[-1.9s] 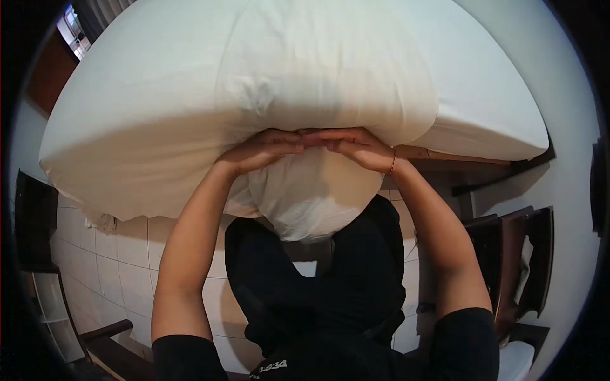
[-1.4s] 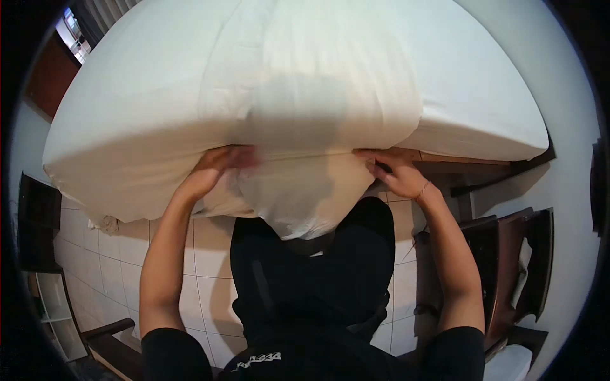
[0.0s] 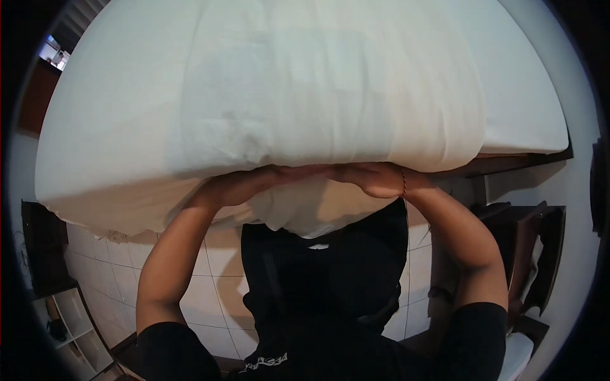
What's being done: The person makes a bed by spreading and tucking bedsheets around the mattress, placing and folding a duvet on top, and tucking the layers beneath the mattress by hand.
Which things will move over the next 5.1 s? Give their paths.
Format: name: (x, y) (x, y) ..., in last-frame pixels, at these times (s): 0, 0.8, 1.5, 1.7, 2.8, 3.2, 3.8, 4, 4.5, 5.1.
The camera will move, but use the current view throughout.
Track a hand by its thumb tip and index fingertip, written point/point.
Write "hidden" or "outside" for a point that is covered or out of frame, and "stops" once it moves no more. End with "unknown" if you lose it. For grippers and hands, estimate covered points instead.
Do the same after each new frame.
white top bedsheet: (262, 105) (274, 80) (259, 69) (269, 75) (237, 48) (237, 60) (237, 52) (234, 61) (234, 72) (261, 71)
left hand: (288, 179)/(302, 165) (247, 199)/(277, 172) (246, 188)/(268, 160) (253, 179)/(269, 148) (248, 119)/(257, 100) (278, 133)/(263, 111) (253, 126)/(262, 108) (262, 131)/(261, 113) (235, 127)/(253, 103) (239, 119)/(264, 94)
right hand: (333, 175)/(315, 162) (424, 172)/(394, 159) (437, 160)/(401, 141) (441, 147)/(406, 124) (422, 150)/(406, 134) (315, 179)/(314, 160) (304, 126)/(305, 96) (291, 142)/(298, 108) (302, 132)/(307, 103) (330, 127)/(330, 105)

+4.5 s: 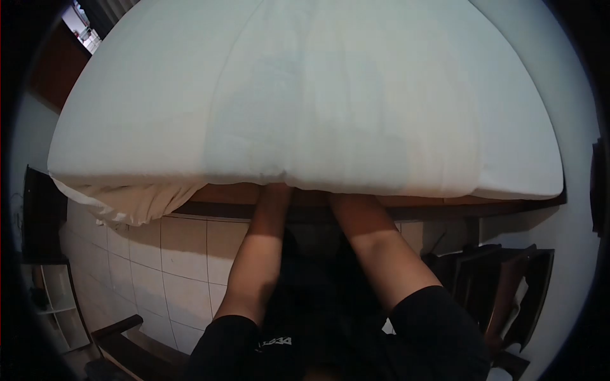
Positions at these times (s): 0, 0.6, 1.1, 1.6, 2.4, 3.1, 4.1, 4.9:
white top bedsheet: (262, 105) (283, 106) (268, 105) (260, 113) (277, 106) (273, 79) (271, 97) (279, 71)
left hand: (256, 154)/(275, 136) (260, 148)/(285, 129) (253, 148)/(279, 129) (241, 184)/(254, 176) (253, 200)/(250, 192) (407, 220)/(415, 200) (392, 213)/(397, 204) (409, 217)/(416, 190)
right hand: (314, 167)/(322, 142) (339, 168)/(341, 147) (376, 207)/(384, 187) (386, 203)/(392, 189) (413, 200)/(416, 192) (468, 208)/(464, 193) (396, 179)/(392, 178) (499, 212)/(492, 200)

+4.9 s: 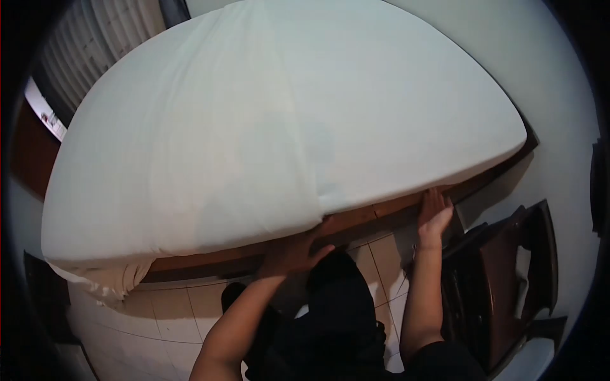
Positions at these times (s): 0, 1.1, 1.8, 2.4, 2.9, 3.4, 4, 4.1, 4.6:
white top bedsheet: (186, 148) (62, 145) (73, 185) (78, 170) (65, 164) (50, 150) (168, 145) stops
left hand: (329, 246)/(328, 218) (127, 375)/(123, 366) (54, 215)/(52, 202) (45, 230)/(48, 238) (47, 234)/(51, 239) (42, 269)/(45, 270) (39, 205)/(40, 207) (42, 194)/(43, 196) (60, 110)/(61, 111)
right hand: (453, 198)/(443, 188) (94, 156)/(101, 138) (47, 261)/(44, 255) (66, 233)/(82, 246) (48, 250)/(54, 255) (39, 207)/(41, 195) (51, 165)/(55, 160) (54, 155)/(58, 149) (61, 127)/(65, 125)

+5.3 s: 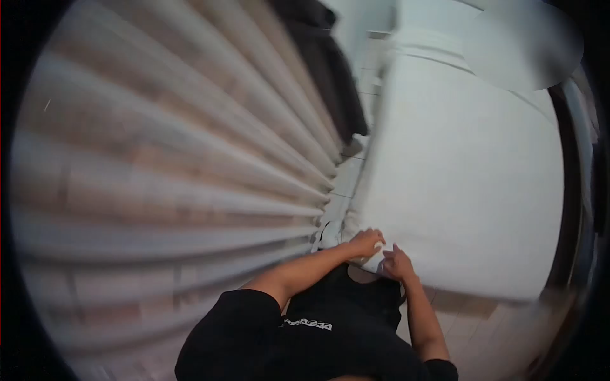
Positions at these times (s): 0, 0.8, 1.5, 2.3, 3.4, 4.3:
white top bedsheet: (457, 171) (457, 171) (457, 171) (457, 171) (457, 141) (445, 144)
dark gray curtain: (326, 67) (326, 67) (326, 67) (248, 45) hidden hidden
left hand: (379, 249)/(382, 245) (370, 243)/(380, 229) (377, 144)/(376, 137) (311, 114)/(315, 117) (400, 31)/(399, 33) (389, 41)/(386, 45)
right hand: (382, 265)/(382, 251) (349, 300)/(356, 298) (369, 257)/(385, 272) (397, 141)/(416, 139) (389, 55)/(390, 63) (380, 65)/(383, 69)

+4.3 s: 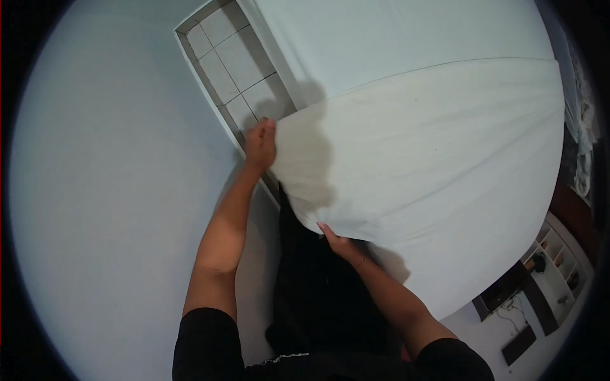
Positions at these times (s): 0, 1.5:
white top bedsheet: (429, 176) (438, 166)
left hand: (280, 121)/(280, 132) (259, 93)/(270, 101)
right hand: (325, 224)/(328, 214) (330, 203)/(338, 194)

